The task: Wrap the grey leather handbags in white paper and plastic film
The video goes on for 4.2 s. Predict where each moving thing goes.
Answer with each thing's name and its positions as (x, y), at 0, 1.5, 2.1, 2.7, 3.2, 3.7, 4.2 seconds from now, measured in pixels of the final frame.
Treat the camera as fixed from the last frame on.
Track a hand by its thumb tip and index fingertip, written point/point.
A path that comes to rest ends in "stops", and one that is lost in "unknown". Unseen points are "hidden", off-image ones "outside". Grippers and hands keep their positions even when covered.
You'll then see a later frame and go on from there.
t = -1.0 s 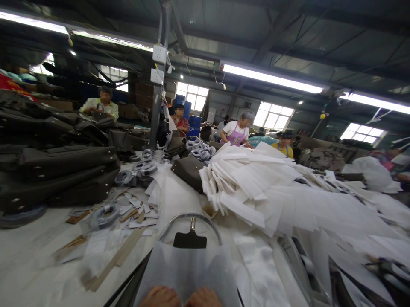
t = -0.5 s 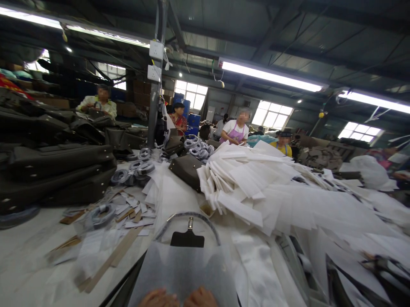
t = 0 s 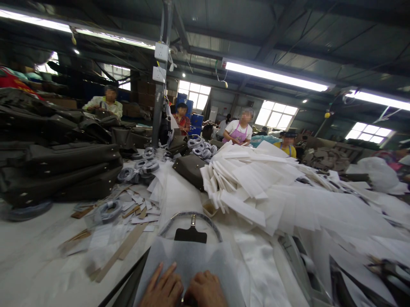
grey leather handbag: (186, 273) (182, 278) (184, 283) (186, 279) (185, 278) (185, 276) (183, 294)
thin white paper sheet: (187, 275) (176, 295) (182, 292) (184, 283) (185, 279) (186, 277) (182, 301)
left hand: (172, 296)/(181, 288) (177, 258)/(184, 256) (179, 264)/(180, 261) (183, 254)/(180, 261) (184, 251)/(179, 262) (182, 254)/(180, 261) (175, 252)/(177, 259)
right hand: outside/(184, 300) (193, 248)/(190, 254) (193, 247)/(196, 258) (192, 252)/(193, 261) (193, 251)/(194, 259) (195, 246)/(197, 249) (200, 243)/(194, 252)

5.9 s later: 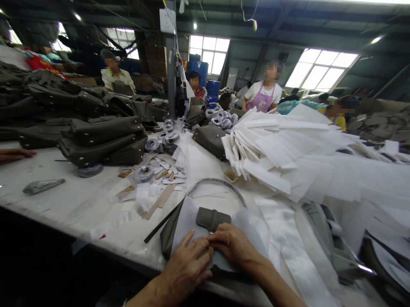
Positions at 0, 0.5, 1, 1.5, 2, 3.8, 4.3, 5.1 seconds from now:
grey leather handbag: (209, 237) (209, 236) (212, 231) (212, 227) (209, 233) (211, 227) stops
left hand: (211, 272)/(216, 252) (207, 270)/(215, 251) (207, 247)/(216, 244) (185, 236)/(198, 233) (208, 266)/(213, 235) (211, 249)/(217, 240) (213, 241)/(219, 235) (216, 252)/(222, 237)
right hand: (213, 241)/(205, 243) (212, 238)/(212, 241) (214, 234)/(213, 235) (214, 233)/(212, 217) (214, 238)/(208, 218) unknown

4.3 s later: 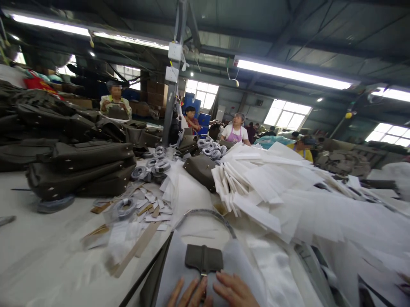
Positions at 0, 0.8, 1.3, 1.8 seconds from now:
folded white foam pad: (257, 213) (256, 206) (205, 292) (211, 294)
left hand: outside/(209, 297) outside/(212, 300) outside outside

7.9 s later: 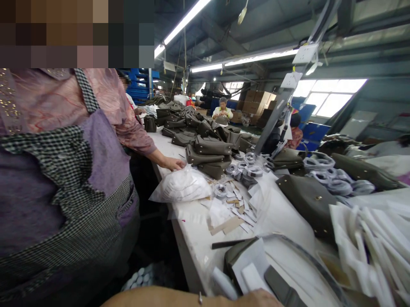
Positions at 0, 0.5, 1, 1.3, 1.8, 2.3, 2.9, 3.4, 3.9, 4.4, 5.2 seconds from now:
folded white foam pad: hidden (269, 304) outside outside outside outside outside outside outside outside outside

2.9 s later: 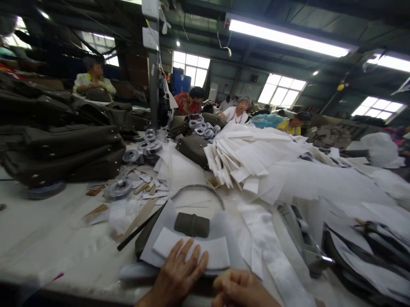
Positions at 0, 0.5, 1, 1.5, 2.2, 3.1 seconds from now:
left hand: (200, 267)/(208, 255) (200, 264)/(207, 255) (196, 269)/(208, 256) (191, 265)/(208, 255) (197, 271)/(210, 259) (196, 269)/(211, 255)
right hand: (223, 267)/(216, 277) (211, 189)/(213, 188) (244, 201)/(244, 204) (279, 280)/(280, 279) outside (213, 194)/(211, 193)

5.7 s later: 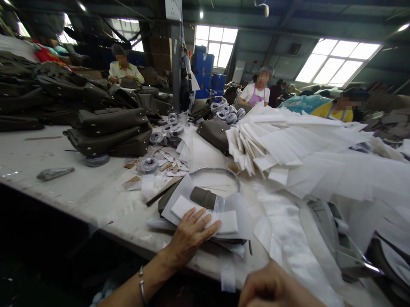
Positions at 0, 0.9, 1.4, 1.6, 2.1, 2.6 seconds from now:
narrow white paper strip: (220, 207) (225, 207) (226, 211) (225, 207) (226, 208) (228, 210)
left hand: (207, 231)/(219, 224) (211, 231)/(216, 222) (214, 233)/(222, 229) (210, 232)/(222, 226) (211, 232)/(226, 220) (217, 236)/(227, 228)
right hand: (237, 267)/(240, 281) (224, 222)/(219, 214) (226, 227)/(221, 218) (226, 203)/(225, 212) (222, 202)/(224, 205) (225, 209)/(225, 209)

